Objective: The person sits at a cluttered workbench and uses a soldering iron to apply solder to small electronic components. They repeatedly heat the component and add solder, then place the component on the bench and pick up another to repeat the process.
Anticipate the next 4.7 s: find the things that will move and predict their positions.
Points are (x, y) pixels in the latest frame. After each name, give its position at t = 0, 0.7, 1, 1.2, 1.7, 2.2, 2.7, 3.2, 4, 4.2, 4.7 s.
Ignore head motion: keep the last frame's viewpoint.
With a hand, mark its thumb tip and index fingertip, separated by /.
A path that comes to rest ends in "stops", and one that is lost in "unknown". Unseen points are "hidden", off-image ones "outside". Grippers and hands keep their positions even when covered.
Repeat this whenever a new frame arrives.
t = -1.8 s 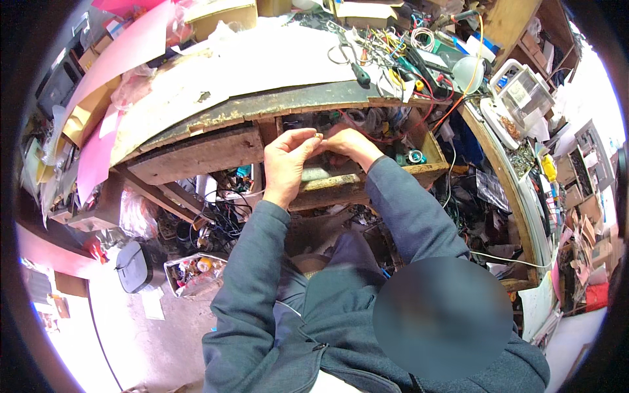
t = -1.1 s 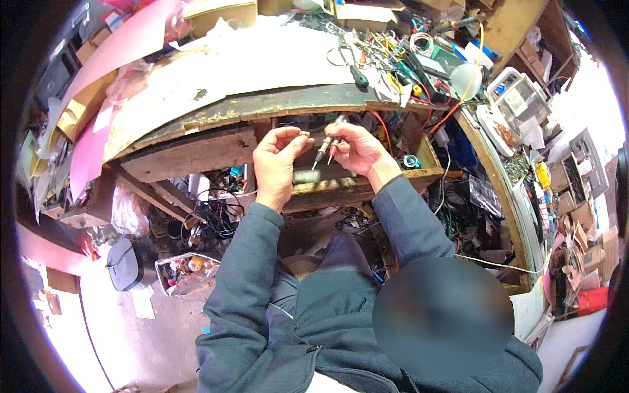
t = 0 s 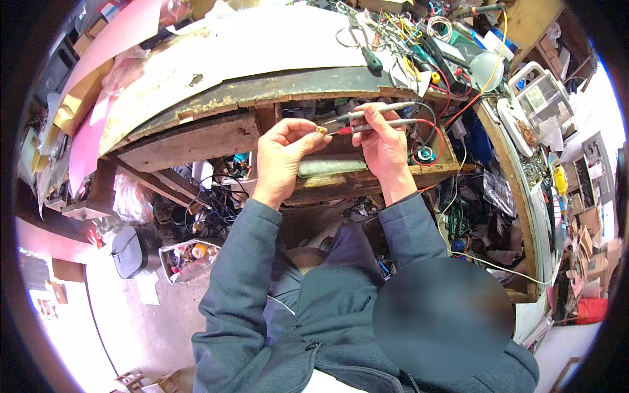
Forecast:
right hand: (370, 108)/(359, 109) (364, 107)/(357, 108) (361, 108)/(357, 108) (361, 108)/(357, 108) (362, 107)/(358, 108) (362, 106)/(356, 107) (359, 107)/(356, 109) (358, 107)/(354, 111) (357, 113)/(355, 103) (360, 113)/(353, 102) (361, 109)/(355, 106)

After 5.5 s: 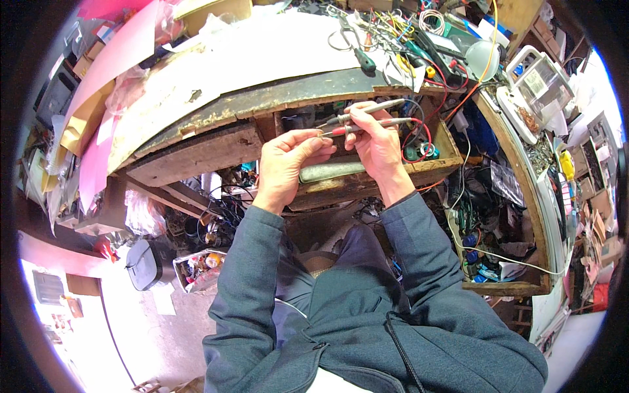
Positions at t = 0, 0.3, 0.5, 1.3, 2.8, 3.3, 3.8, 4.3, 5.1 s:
left hand: (318, 138)/(320, 134) (318, 139)/(322, 133) (319, 140)/(322, 132) (315, 137)/(316, 128) (318, 143)/(314, 134) (314, 143)/(312, 135) (312, 140)/(309, 133) stops
right hand: (357, 112)/(353, 108) (357, 112)/(352, 109) (356, 112)/(352, 109) (351, 115)/(347, 111) (352, 114)/(348, 114) (349, 115)/(345, 116) (355, 112)/(351, 111) (349, 118)/(348, 108) (381, 100)/(353, 101)

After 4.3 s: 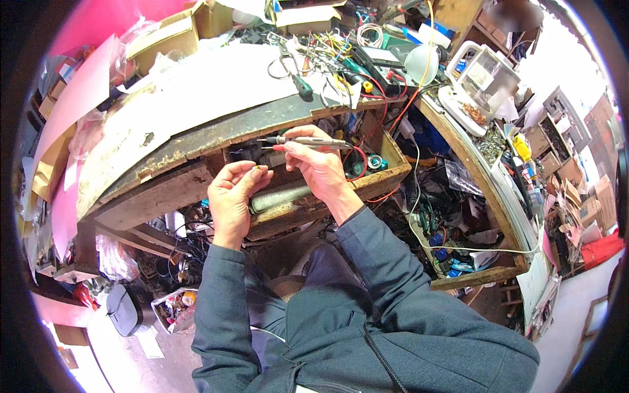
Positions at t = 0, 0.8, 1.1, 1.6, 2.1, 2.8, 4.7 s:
right hand: (290, 145)/(289, 135) (320, 123)/(293, 128) (313, 129)/(293, 136) (304, 134)/(294, 135) (299, 134)/(291, 140) (296, 139)/(292, 145) (292, 142)/(290, 149)

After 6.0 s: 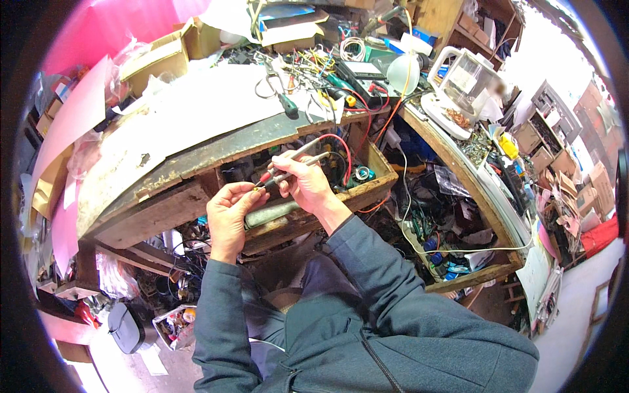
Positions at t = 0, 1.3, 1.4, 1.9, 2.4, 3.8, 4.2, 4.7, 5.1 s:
pair of red and black multimeter probes: (292, 165) (286, 164) (283, 162) (284, 170) (286, 180) stops
left hand: (255, 192)/(253, 186) (256, 185)/(251, 174) (257, 188)/(251, 177) (259, 189)/(253, 179) (264, 192)/(260, 185) stops
right hand: (279, 159)/(277, 165) (285, 156)/(283, 157) (286, 154)/(285, 155) (271, 175)/(271, 180) (269, 182)/(268, 190) stops

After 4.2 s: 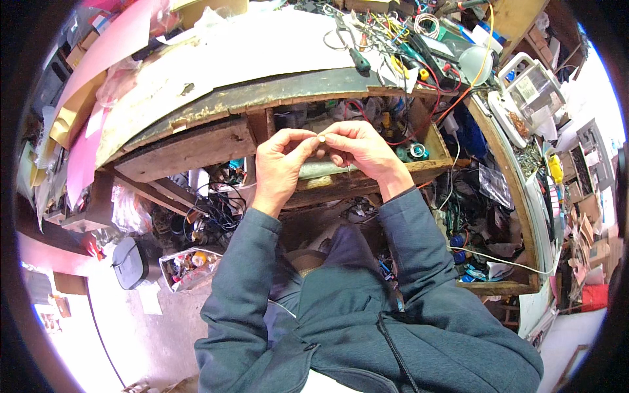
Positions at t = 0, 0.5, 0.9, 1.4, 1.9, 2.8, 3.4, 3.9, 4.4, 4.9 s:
small round brass electronic component: (321, 138) (321, 138) (322, 138) (321, 139) (321, 140) (320, 139) (374, 125) (471, 91) (500, 85) hidden
right hand: (328, 136)/(320, 143) (327, 137)/(320, 143) (328, 137)/(320, 144) (328, 137)/(320, 142) (328, 138)/(322, 145) (328, 138)/(324, 141) (385, 124)/(384, 118) (478, 92)/(475, 86) (501, 90)/(504, 89) (502, 91)/(503, 90)

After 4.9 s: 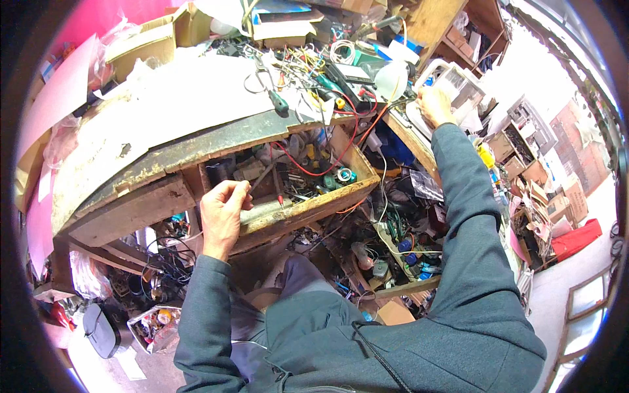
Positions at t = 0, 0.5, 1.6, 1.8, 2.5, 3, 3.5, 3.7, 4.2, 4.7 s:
right hand: (420, 99)/(422, 98) (421, 99)/(421, 97) (430, 98)/(431, 96) (431, 99)/(435, 99) (352, 152)/(354, 152) (284, 184)/(286, 181) (285, 185)/(287, 182) (284, 184)/(285, 182) (288, 171)/(291, 172) (296, 238)/(300, 238)

